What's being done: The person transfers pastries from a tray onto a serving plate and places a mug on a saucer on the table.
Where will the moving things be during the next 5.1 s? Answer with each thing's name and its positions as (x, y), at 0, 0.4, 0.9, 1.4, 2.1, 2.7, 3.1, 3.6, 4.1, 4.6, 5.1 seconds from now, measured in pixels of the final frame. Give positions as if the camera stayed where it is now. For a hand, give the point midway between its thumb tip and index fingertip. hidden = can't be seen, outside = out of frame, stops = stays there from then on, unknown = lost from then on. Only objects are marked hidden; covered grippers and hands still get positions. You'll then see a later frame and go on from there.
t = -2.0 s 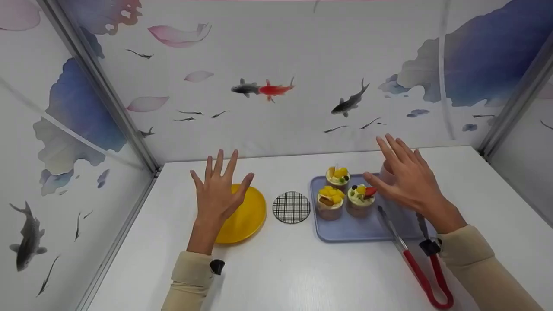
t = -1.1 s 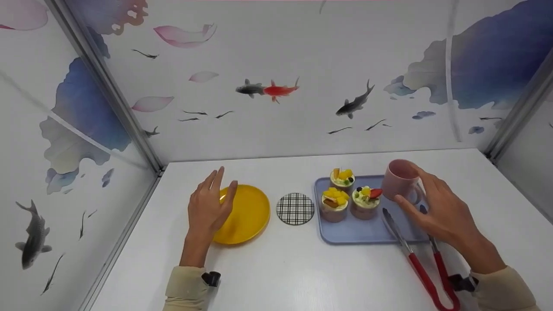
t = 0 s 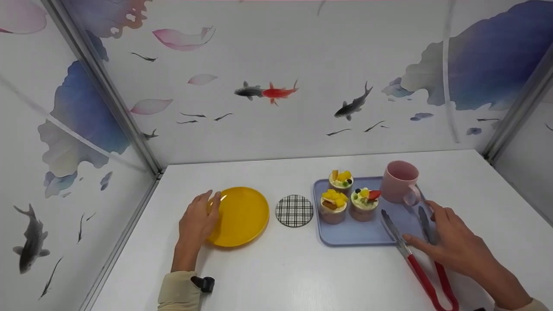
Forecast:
red-handled metal tongs: (422, 258) (422, 258) (422, 259) (424, 260) (423, 257) (418, 250) (414, 244) (404, 235) (402, 228) stops
left hand: (221, 193) (222, 199) (218, 208) (217, 210) stops
right hand: (417, 221) (415, 229) (418, 237) (420, 244) (417, 249) (414, 247) (411, 242) (400, 234) (396, 226) (398, 231) (395, 227)

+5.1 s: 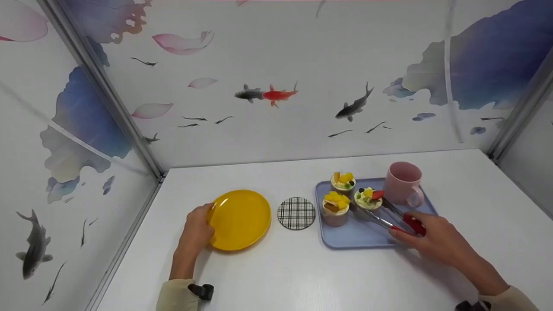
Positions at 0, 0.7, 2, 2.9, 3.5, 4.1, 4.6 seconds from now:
red-handled metal tongs: (404, 227) (405, 226) (407, 221) (407, 217) (402, 215) (389, 212) (376, 211)
strawberry-topped cupcake: (368, 203) (369, 200) (372, 192) (372, 186) (367, 184) (354, 182) (342, 181)
right hand: (398, 229) (398, 230) (402, 226) (403, 222) (398, 219) (385, 214) (371, 213)

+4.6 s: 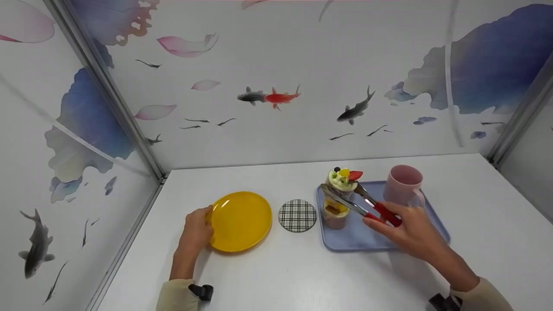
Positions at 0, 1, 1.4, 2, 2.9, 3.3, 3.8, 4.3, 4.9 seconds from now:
red-handled metal tongs: (377, 213) (348, 215) (342, 216) (330, 219) (314, 225) (306, 228) (298, 229) (293, 230) (292, 230)
strawberry-topped cupcake: (343, 183) (312, 186) (306, 188) (295, 193) (280, 202) (271, 207) (264, 209) (258, 211) (259, 212)
right hand: (372, 216) (343, 216) (337, 218) (326, 221) (310, 229) (302, 231) (295, 237) stops

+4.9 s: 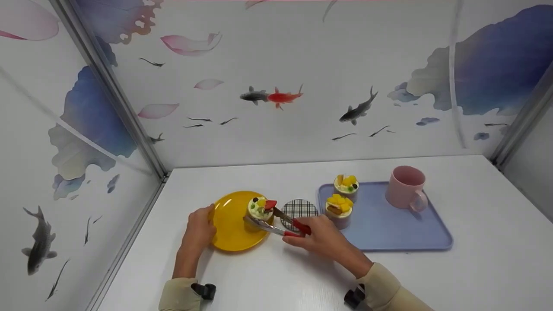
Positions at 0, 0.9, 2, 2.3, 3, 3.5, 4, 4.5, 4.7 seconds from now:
red-handled metal tongs: (294, 230) (297, 230) (301, 231) (305, 232) (315, 228) (328, 227) (343, 224) (356, 221) (358, 220)
strawberry-topped cupcake: (260, 212) (245, 203) stops
right hand: (293, 237) (295, 235) (300, 233) (303, 233) (313, 229) (327, 226) (342, 223) (355, 221) (358, 220)

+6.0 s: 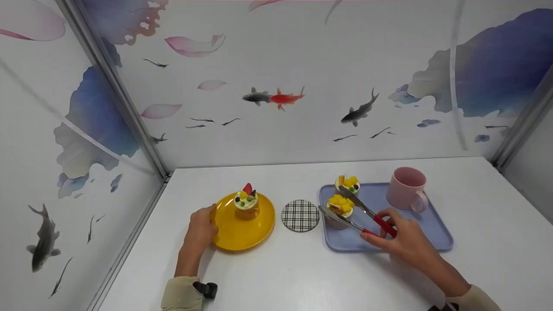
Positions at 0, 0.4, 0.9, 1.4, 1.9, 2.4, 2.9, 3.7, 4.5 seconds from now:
red-handled metal tongs: (372, 226) (372, 229) (371, 229) (371, 230) (371, 229) (371, 228) (369, 227) (363, 227) (356, 228)
mango-topped cupcake: (340, 211) (340, 211) (340, 211) (340, 211) (339, 209) (340, 207) (338, 206) (333, 205) (325, 206)
right hand: (370, 226) (371, 231) (370, 232) (370, 233) (369, 232) (369, 231) (368, 231) (362, 230) (355, 229)

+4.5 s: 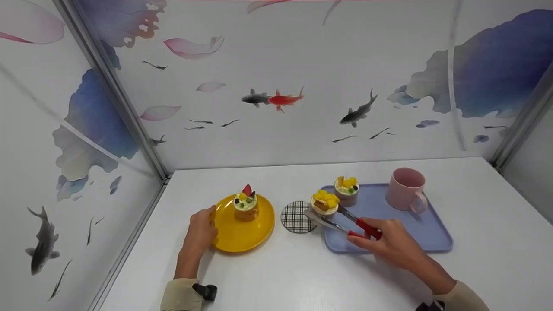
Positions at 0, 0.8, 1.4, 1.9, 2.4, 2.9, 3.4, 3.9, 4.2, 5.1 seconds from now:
red-handled metal tongs: (356, 229) (344, 228) (336, 229) (329, 229) (323, 231) (318, 232) (311, 232) (304, 232) (299, 232) (289, 235)
mango-topped cupcake: (324, 207) (312, 207) (303, 208) (296, 210) (291, 211) (285, 213) (279, 213) (272, 215) (267, 215) (257, 219)
right hand: (355, 230) (342, 232) (334, 235) (327, 236) (322, 234) (316, 236) (311, 235) (303, 237) (298, 239) (289, 244)

